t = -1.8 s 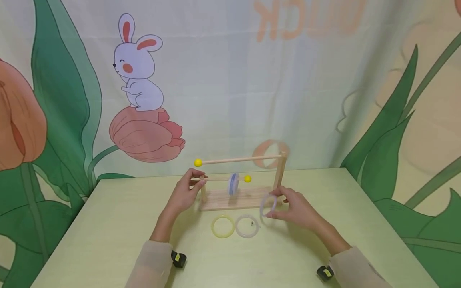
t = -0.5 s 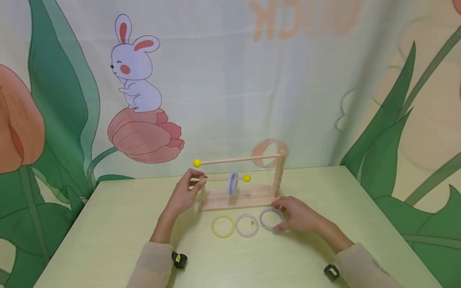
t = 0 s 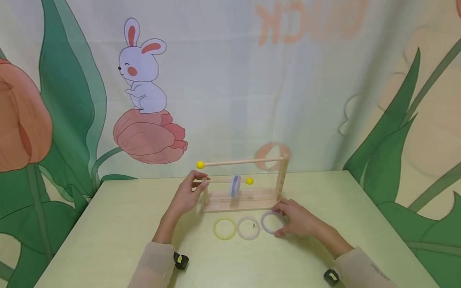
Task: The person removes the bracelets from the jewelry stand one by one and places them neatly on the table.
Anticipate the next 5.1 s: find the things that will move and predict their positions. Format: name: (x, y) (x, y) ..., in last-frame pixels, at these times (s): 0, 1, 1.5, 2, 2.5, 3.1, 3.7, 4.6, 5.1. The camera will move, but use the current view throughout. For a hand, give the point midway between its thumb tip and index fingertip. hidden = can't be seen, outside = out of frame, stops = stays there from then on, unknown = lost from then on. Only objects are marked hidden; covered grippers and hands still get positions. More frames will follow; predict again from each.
right hand: (270, 217) (266, 205) (256, 188) (246, 185) (238, 180) stops

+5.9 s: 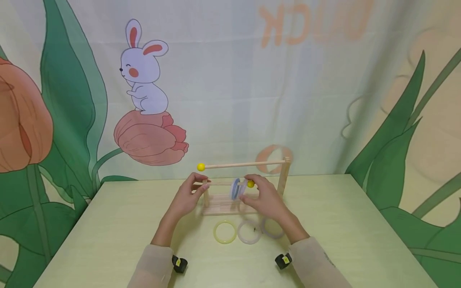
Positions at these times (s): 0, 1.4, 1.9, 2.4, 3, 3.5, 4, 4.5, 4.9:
lavender bracelet: (243, 192) (250, 194) (251, 195) (250, 200) (250, 204) (242, 216) (231, 238) (226, 249) (226, 251)
right hand: (242, 183) (250, 183) (250, 184) (249, 187) (250, 192) (242, 204) (231, 224) (227, 235) (228, 238)

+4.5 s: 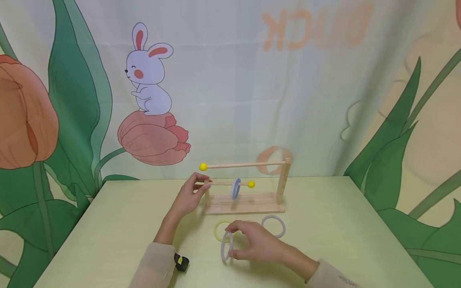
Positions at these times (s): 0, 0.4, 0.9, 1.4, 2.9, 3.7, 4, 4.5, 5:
lavender bracelet: (227, 247) (226, 250) (227, 253) (227, 254) stops
blue bracelet: (236, 189) (236, 189) (236, 189) (236, 189) (236, 189) (237, 189) (237, 188) (239, 188) (247, 189)
right hand: (228, 234) (229, 237) (231, 242) (231, 243) (239, 195) (236, 181) (233, 183) (236, 183) (245, 184)

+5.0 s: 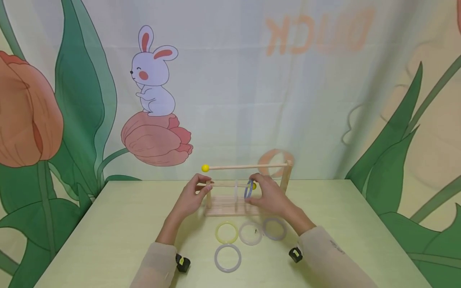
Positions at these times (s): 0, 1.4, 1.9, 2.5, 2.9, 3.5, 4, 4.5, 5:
blue bracelet: (249, 190) (257, 224) (254, 245) (253, 250) (254, 253) (253, 256) stops
right hand: (246, 186) (254, 216) (251, 235) (251, 239) (255, 244) (253, 247) stops

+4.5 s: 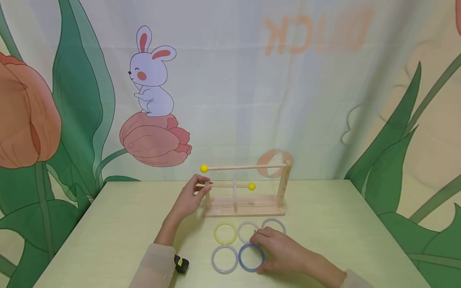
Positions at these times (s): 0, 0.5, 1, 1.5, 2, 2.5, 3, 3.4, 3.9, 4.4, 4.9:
translucent white bracelet: (234, 195) (234, 195) (234, 195) (234, 195) (234, 195) (235, 194) (235, 194) (235, 194) (235, 195) (241, 196) (250, 196)
right hand: (252, 248) (251, 248) (247, 231) (239, 202) (233, 186) (232, 185) (232, 185) (232, 186) (232, 187) (238, 185) (247, 185)

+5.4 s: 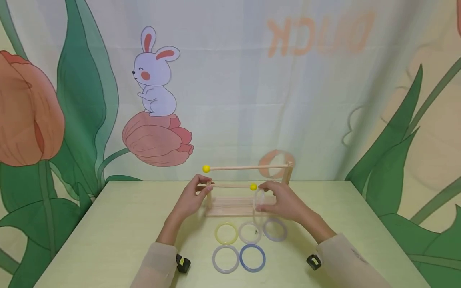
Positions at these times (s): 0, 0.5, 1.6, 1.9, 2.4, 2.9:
translucent white bracelet: (258, 204) (271, 225) (277, 254) stops
right hand: (255, 194) (266, 214) (273, 243) stops

